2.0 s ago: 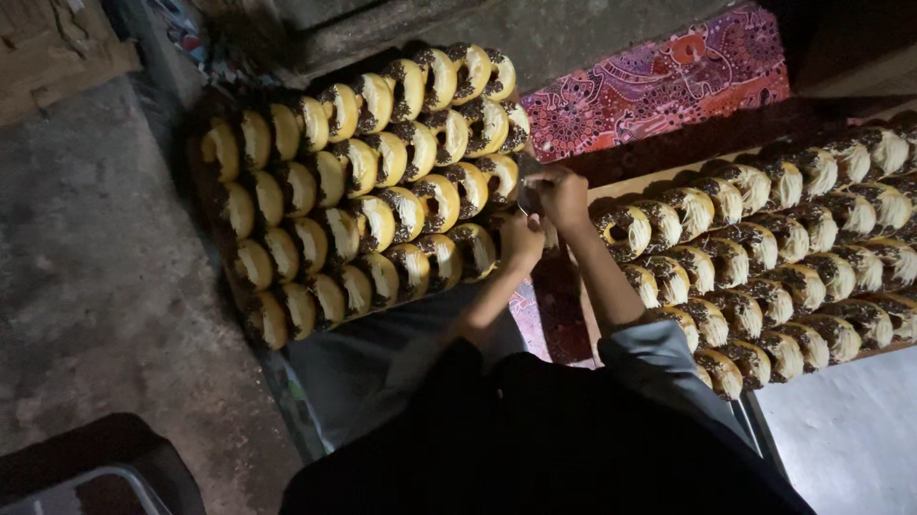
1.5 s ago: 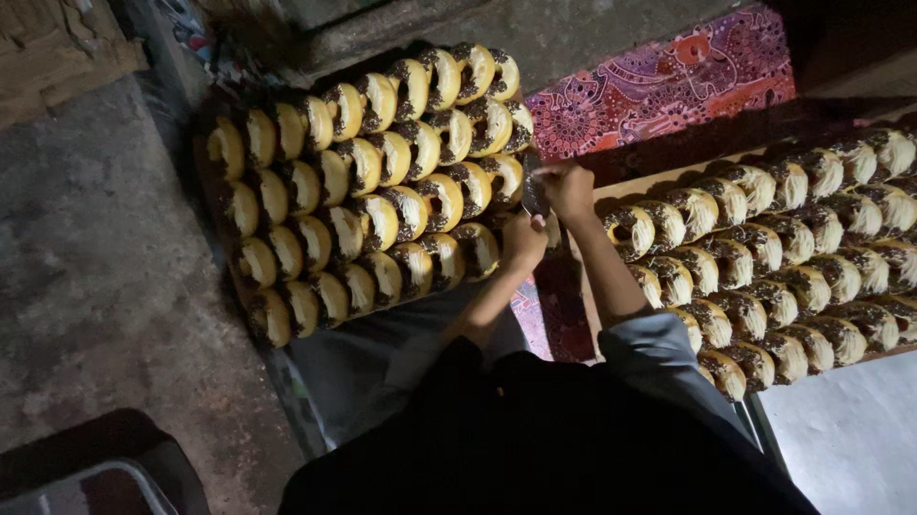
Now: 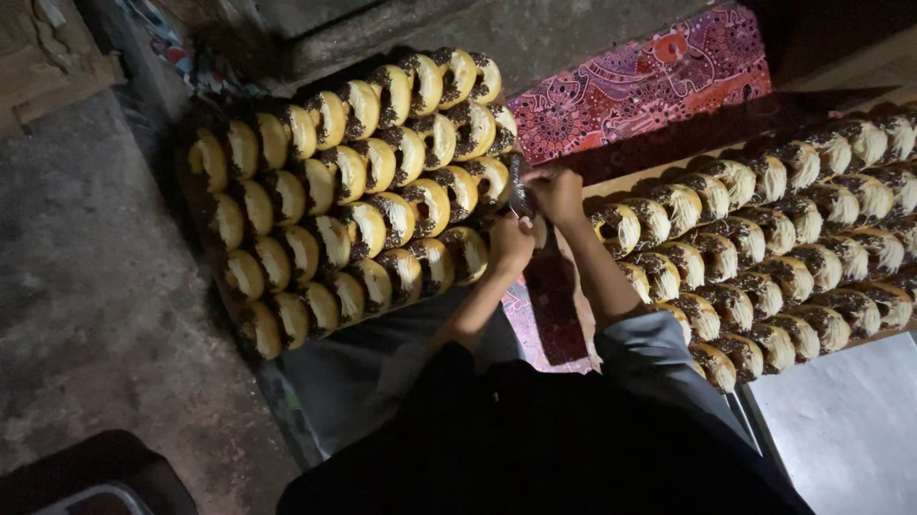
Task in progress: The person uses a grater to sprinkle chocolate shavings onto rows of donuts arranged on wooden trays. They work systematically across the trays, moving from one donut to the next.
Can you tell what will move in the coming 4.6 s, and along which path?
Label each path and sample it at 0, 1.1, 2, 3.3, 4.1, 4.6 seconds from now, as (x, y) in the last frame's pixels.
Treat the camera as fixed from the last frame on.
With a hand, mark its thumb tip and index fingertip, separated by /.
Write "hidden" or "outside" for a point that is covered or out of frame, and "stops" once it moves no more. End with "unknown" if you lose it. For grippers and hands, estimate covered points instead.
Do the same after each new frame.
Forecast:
small metal hand grater: (519, 186) (493, 248) (508, 254) (529, 326) (503, 312) (499, 310)
left hand: (526, 220)/(524, 221) (496, 289)/(500, 285) (504, 302)/(509, 296) (504, 355)/(501, 349) (497, 346)/(497, 350) (495, 342)/(496, 348)
right hand: (528, 180)/(526, 174) (541, 167)/(537, 161) (569, 340)/(559, 335) (653, 453)/(663, 449) (595, 417)/(611, 403) (606, 379)/(611, 383)

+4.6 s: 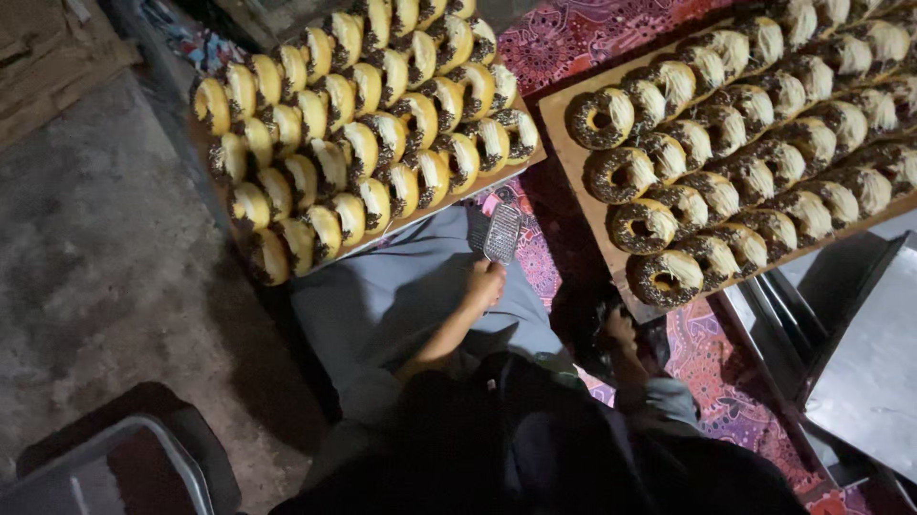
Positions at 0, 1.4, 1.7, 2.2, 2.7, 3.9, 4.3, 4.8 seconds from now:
small metal hand grater: (502, 233) (503, 232) (504, 231) (507, 234) (507, 237) (492, 259) (472, 242) (434, 155)
pale wedge of cheese or white chocolate: hidden hidden hidden hidden (527, 259) (487, 219) (474, 196) (417, 146)
left hand: (501, 265)/(502, 271) (502, 262)/(504, 270) (504, 261)/(505, 271) (507, 263)/(509, 271) (506, 261)/(509, 264) (494, 283)/(497, 291) (476, 271)/(481, 280) (447, 193)/(452, 201)
right hand: (619, 290)/(626, 298) (622, 322)/(623, 332) (597, 321)/(604, 332) (576, 322)/(593, 305) (543, 242)/(523, 233) (484, 240)/(492, 205) (476, 211)/(477, 186) (424, 158)/(412, 128)

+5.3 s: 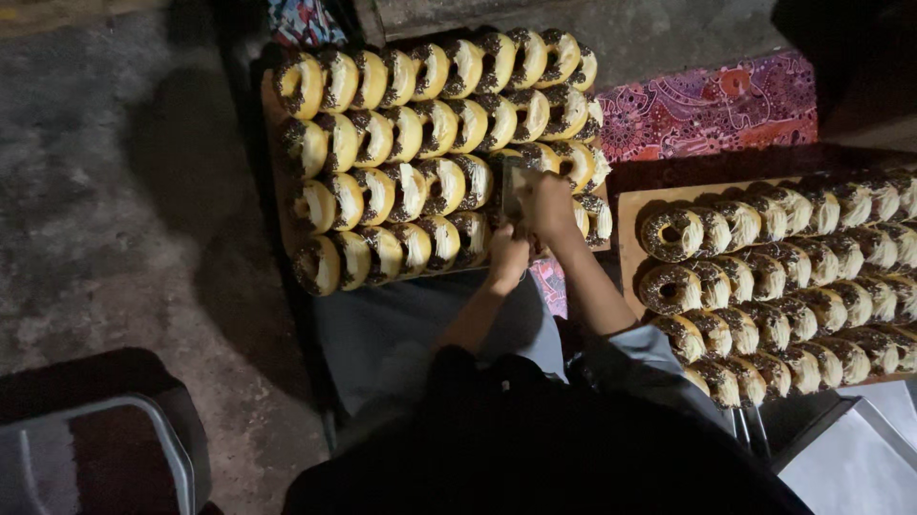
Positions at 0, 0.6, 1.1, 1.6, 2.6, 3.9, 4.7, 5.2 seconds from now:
small metal hand grater: (516, 189) (518, 193) (523, 216) (547, 221) (552, 218) (588, 176) (576, 235) (486, 256)
pale wedge of cheese or white chocolate: (521, 180) (523, 178) (517, 168) (566, 173) (546, 158) (603, 160) (593, 164) (670, 171)
left hand: (525, 220)/(530, 236) (529, 223)/(533, 236) (534, 243)/(537, 250) (552, 255)/(558, 272) (565, 247)/(564, 262) (590, 213)/(595, 221) (574, 275)/(578, 286) (483, 298)/(495, 320)
right hand: (521, 191)/(522, 176) (518, 183)/(518, 168) (516, 178)/(522, 171) (575, 178)/(573, 166) (548, 166)/(550, 155) (604, 168)/(602, 146) (607, 161)/(605, 147) (687, 181)/(671, 175)

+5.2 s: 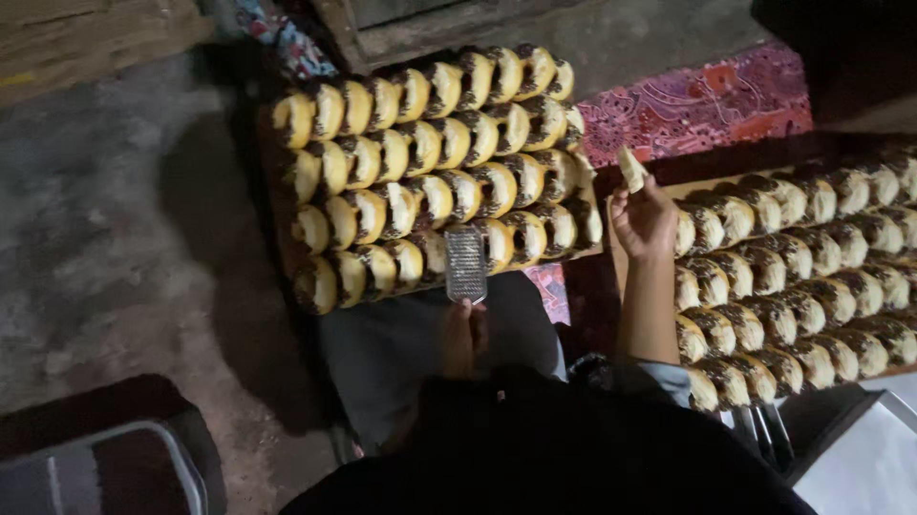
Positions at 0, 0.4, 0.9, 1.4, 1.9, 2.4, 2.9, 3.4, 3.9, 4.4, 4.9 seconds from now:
small metal hand grater: (466, 263) (316, 217) (288, 185) (283, 195) (317, 220) (329, 177) (320, 189) (339, 200) (341, 167) (335, 200) (361, 157)
pale wedge of cheese or white chocolate: (630, 169) (381, 189) (258, 174) (285, 174) (301, 162) (308, 172) (309, 165) (331, 148) (324, 153) (332, 158) (359, 151)
left hand: (465, 304)/(478, 324) (325, 253)/(340, 263) (300, 215)/(313, 224) (300, 228)/(311, 242) (321, 253)/(333, 265) (343, 206)/(350, 219) (336, 220)/(340, 225) (342, 238)/(352, 243) (356, 199)/(364, 213) (350, 226)/(357, 232) (375, 192)/(381, 204)
right hand: (647, 178)/(632, 173) (392, 189)/(386, 176) (258, 182)/(254, 163) (285, 179)/(285, 172) (306, 155)/(306, 152) (308, 171)/(304, 155) (308, 168)/(304, 164) (335, 144)/(336, 141) (329, 161)/(320, 144) (332, 156)/(334, 154) (366, 156)/(361, 140)

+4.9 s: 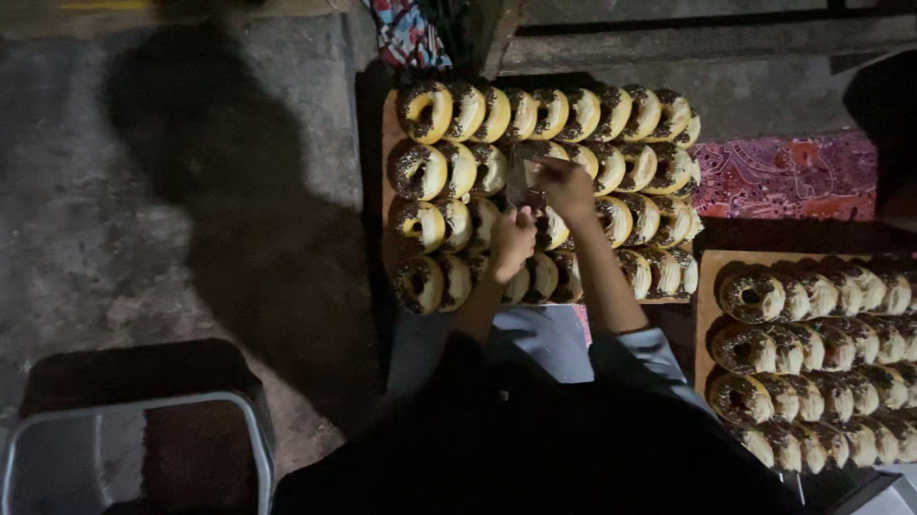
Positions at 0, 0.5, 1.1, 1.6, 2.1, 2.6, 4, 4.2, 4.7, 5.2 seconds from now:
small metal hand grater: (524, 175) (516, 184) (539, 195) (547, 174) (573, 225) (584, 178) (614, 185) (608, 193) (633, 211) (644, 180)
pale wedge of cheese or white chocolate: (532, 170) (520, 161) (561, 158) (557, 160) (566, 162) (597, 175) (627, 172) (618, 172) (659, 168) (659, 167)
left hand: (530, 212)/(532, 225) (528, 218)/(529, 230) (545, 229)/(547, 242) (552, 210)/(553, 221) (580, 254)/(574, 269) (590, 213)/(591, 226) (614, 220)/(611, 230) (609, 228)/(609, 231) (633, 245)/(631, 261) (647, 209)/(644, 229)
right hand: (539, 177)/(537, 159) (520, 160)/(514, 154) (569, 167)/(566, 150) (559, 155)/(554, 147) (573, 163)/(572, 149) (603, 174)/(597, 161) (626, 168)/(623, 161) (618, 169)/(615, 161) (660, 173)/(657, 160) (658, 164)/(655, 153)

